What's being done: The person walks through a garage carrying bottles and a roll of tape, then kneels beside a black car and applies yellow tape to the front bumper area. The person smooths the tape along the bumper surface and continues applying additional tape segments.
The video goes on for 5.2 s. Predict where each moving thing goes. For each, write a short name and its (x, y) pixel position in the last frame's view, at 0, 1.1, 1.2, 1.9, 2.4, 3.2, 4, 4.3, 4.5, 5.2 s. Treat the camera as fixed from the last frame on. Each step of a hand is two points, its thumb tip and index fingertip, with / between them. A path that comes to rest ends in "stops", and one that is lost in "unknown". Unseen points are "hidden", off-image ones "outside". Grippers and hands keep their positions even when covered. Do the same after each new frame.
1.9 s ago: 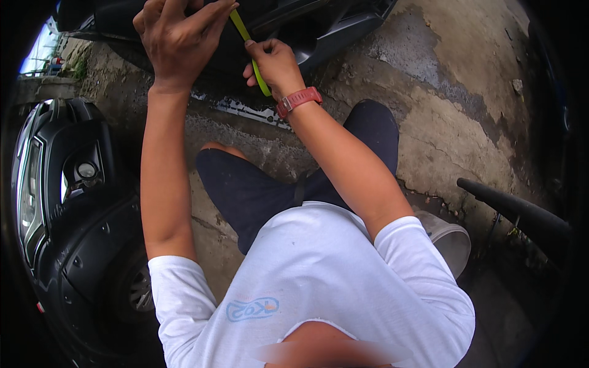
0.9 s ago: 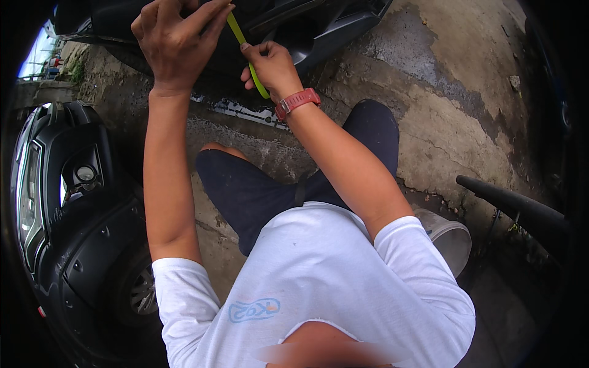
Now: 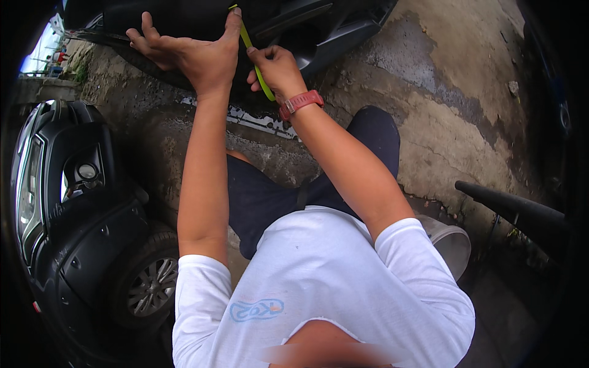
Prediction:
roll of yellow tape: (266, 83) (262, 75) (262, 75) (266, 68) (280, 73) (268, 82) (276, 91) (285, 100) (281, 95) (275, 95)
left hand: (243, 16)/(149, 15) (241, 18)/(154, 22) (241, 19)/(154, 23) (245, 16)/(152, 19) (211, 8)/outside (212, 6)/outside (257, 47)/(193, 31) (257, 48)/(188, 30) (258, 49)/(188, 32) unknown
right hand: (247, 48)/(253, 59) (241, 14)/(247, 10) (241, 14)/(248, 11) (267, 12)/(281, 15) (263, 58)/(266, 55) (256, 47)/(260, 59) (262, 86)/(271, 71) (269, 70)/(273, 78) (263, 64)/(267, 74) (260, 61)/(263, 72)

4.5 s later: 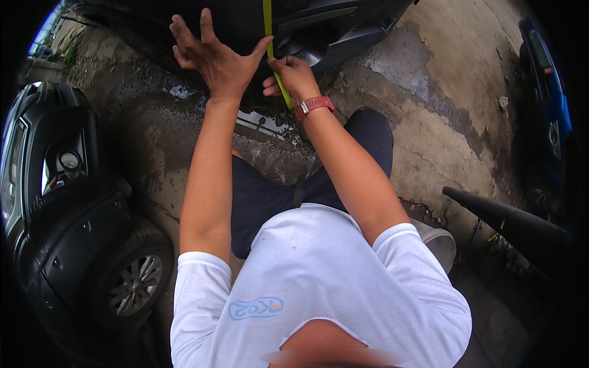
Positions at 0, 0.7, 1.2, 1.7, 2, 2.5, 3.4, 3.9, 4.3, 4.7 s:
roll of yellow tape: (285, 91) (279, 91) (272, 92) (266, 129) (292, 145) (301, 84) outside outside outside outside
right hand: (270, 57)/(273, 68) (268, 54)/(270, 65) (271, 60)/(268, 68) (274, 105)/(269, 106) (291, 123)/(286, 124) (294, 99)/(313, 56) outside outside outside outside

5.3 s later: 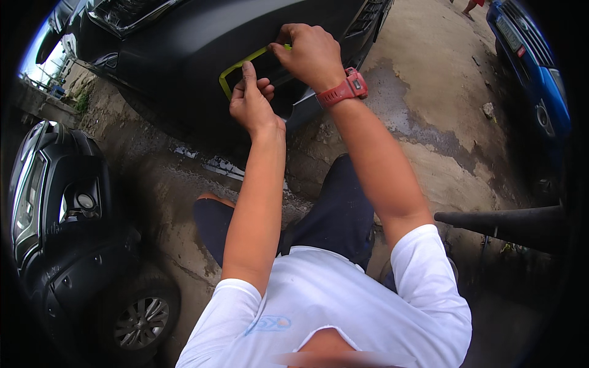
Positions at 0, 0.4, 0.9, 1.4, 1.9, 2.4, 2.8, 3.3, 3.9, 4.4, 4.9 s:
roll of yellow tape: (289, 49) (278, 58) (316, 71) (324, 134) (304, 144) (328, 102) hidden hidden hidden hidden (349, 59)
left hand: (243, 63)/(253, 78) (252, 53)/(261, 61) (257, 52)/(266, 62) (247, 57)/(261, 45) (297, 125)/(292, 124) (274, 81)/(265, 83) (277, 76)/(282, 66) (281, 87)/(277, 68) (306, 101)/(308, 67) (307, 101)/(316, 69) (311, 94)/(319, 60)
right hand: (274, 48)/(282, 44) (269, 54)/(275, 50) (323, 43)/(320, 47) (331, 111)/(326, 112) (299, 144)/(305, 108) (323, 100)/(320, 99) (314, 53)/(324, 48) (313, 55)/(324, 52) (314, 55)/(323, 52) (323, 53)/(335, 50) (342, 33)/(344, 46)

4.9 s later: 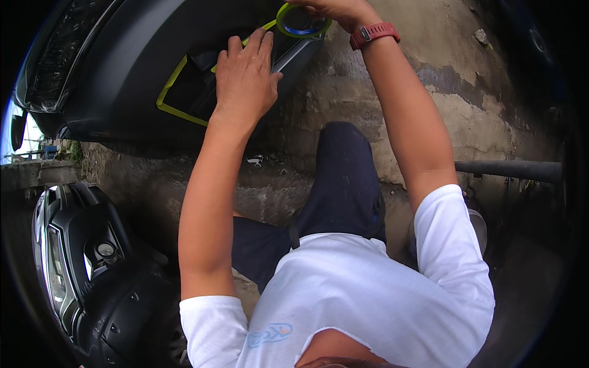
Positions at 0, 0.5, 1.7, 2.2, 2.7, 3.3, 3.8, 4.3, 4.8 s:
roll of yellow tape: (303, 19) (313, 41) (263, 66) (268, 79) (256, 94) (244, 95) (249, 97) (234, 97) (231, 99)
left hand: (272, 74)/(267, 34) (255, 67)/(262, 37) (258, 33)/(257, 16) (256, 35)/(260, 14) (253, 32)/(261, 11) (252, 45)/(266, 16) (257, 48)/(283, 13) (259, 42)/(297, 8) (252, 61)/(282, 17)
right hand: outside/(292, 7) (286, 23)/(301, 25) (252, 55)/(260, 56) (256, 52)/(262, 59) (245, 70)/(249, 82) (236, 72)/(242, 79) (238, 67)/(245, 81) (225, 67)/(230, 79) (229, 72)/(228, 86)

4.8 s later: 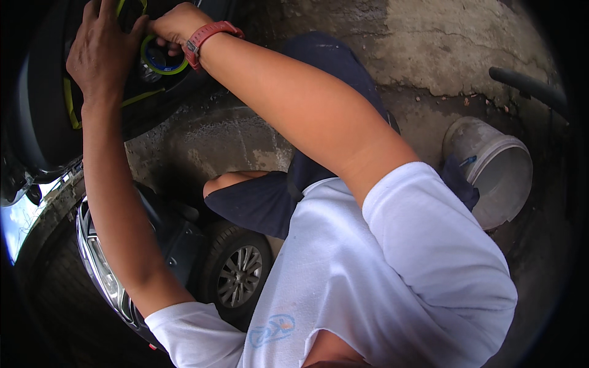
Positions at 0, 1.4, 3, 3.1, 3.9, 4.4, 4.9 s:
roll of yellow tape: (165, 53) (186, 118) hidden hidden hidden hidden outside
left hand: (140, 16)/outside (129, 34)/outside (119, 52)/(123, 66) (119, 52)/(124, 66) (189, 21)/(163, 1) (189, 19)/outside (171, 16)/outside
right hand: (148, 31)/(155, 43) (175, 91)/(171, 100) outside outside outside outside outside

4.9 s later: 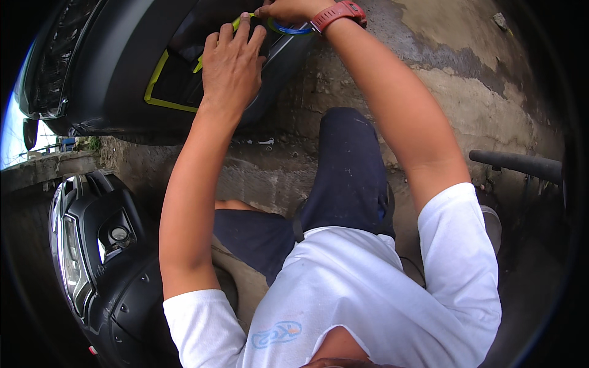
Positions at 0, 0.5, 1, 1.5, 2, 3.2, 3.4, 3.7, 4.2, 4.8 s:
roll of yellow tape: (291, 21) (288, 22) (285, 23) (283, 24) (280, 27) (258, 61) (257, 61) (255, 62) (252, 63) (251, 93)
left hand: (256, 58)/(258, 27) (259, 70)/(255, 34) (260, 69)/(258, 35) (262, 55)/(254, 21) (252, 39)/(250, 12) (252, 20)/(238, 14) (250, 18)/(234, 12) (245, 16)/(233, 10) (244, 26)/(232, 13) (243, 26)/(231, 10)
right hand: (258, 11)/(271, 13) (255, 4)/outside (257, 3)/outside (254, 10)/(264, 10) (255, 8)/(261, 16) (243, 38)/(250, 40) (243, 38)/(252, 41) (242, 40)/(251, 43) (238, 42)/(243, 48) (241, 67)/(236, 74)

